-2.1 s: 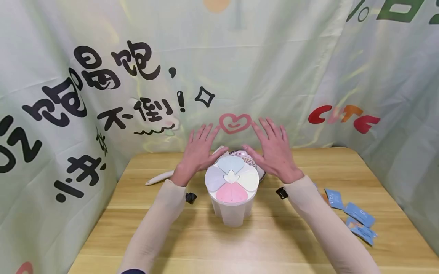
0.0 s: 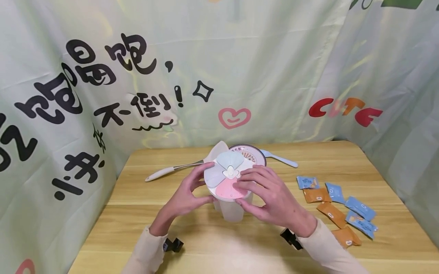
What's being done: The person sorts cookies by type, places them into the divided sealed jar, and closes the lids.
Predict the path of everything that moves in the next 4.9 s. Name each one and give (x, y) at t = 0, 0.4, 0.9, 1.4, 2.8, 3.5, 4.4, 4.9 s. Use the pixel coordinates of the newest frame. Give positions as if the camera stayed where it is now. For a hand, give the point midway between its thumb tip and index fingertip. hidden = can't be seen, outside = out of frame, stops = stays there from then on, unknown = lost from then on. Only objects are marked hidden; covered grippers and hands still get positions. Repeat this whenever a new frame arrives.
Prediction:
orange cookie packet: (317, 196) (317, 196) (317, 196) (317, 196) (317, 196) (317, 196) (317, 196) (308, 187)
right hand: (239, 195) (239, 194) (239, 194) (241, 179) (263, 159) (301, 179) (315, 195) (313, 193)

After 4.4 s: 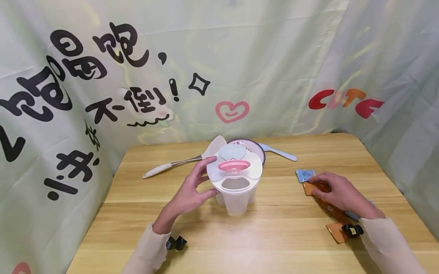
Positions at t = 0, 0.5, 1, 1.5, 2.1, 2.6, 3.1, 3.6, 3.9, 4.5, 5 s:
orange cookie packet: (316, 188) (313, 187) (311, 187) (302, 180) (283, 173) (267, 175) (252, 176) (235, 179) (234, 183) hidden hidden
right hand: (315, 189) (313, 188) (311, 187) (311, 178) (297, 168) (287, 166) (275, 170) (260, 176) (256, 178) (258, 180) (270, 179)

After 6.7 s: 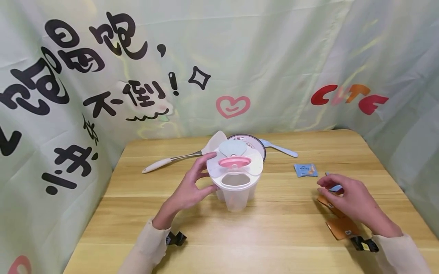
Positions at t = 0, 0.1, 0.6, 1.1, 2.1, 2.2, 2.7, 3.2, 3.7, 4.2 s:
orange cookie packet: (328, 205) (328, 205) (327, 202) (328, 203) (312, 182) (310, 180) (297, 174) (279, 166) (253, 168) (239, 171)
right hand: (324, 190) (324, 192) (331, 201) (332, 201) (320, 176) (319, 175) (310, 170) (294, 164) (267, 168) (250, 173)

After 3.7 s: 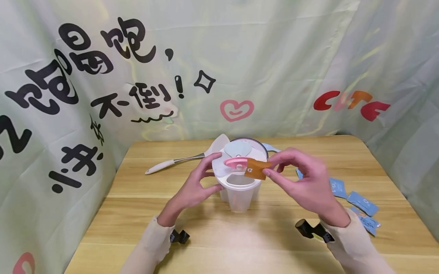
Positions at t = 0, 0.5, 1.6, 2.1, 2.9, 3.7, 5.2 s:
orange cookie packet: (258, 169) (243, 172) (240, 182) stops
orange cookie packet: (345, 231) (345, 231) (345, 231) (345, 231) (345, 231) (345, 231) (333, 223)
right hand: (271, 170) (254, 174) (257, 181) (277, 183) (303, 189) (322, 214) (335, 221)

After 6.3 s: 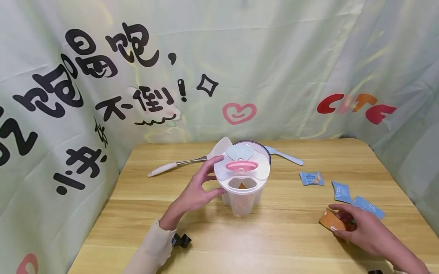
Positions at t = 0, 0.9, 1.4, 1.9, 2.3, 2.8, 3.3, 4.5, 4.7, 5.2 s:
orange cookie packet: (333, 222) (306, 199) (298, 174) (279, 170) (254, 171) (244, 180) (243, 185) (240, 186) (240, 186) hidden
right hand: (336, 221) (314, 198) (309, 178) (293, 174) (269, 177) (255, 182) (251, 187) (262, 165) (259, 169) (264, 177)

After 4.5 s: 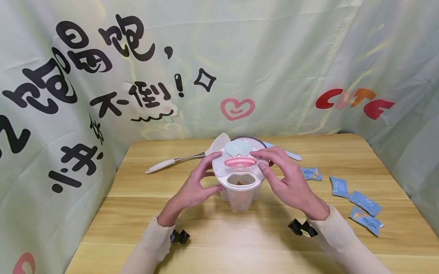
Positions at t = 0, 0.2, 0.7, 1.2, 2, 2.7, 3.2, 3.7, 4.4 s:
left hand: (226, 171) (226, 171) (226, 171) (226, 171) (226, 170) (225, 170) (223, 168) (219, 159) (230, 180)
right hand: (261, 162) (258, 166) (263, 173) (262, 177) (255, 184) (243, 194) (261, 170) (262, 185) (251, 188)

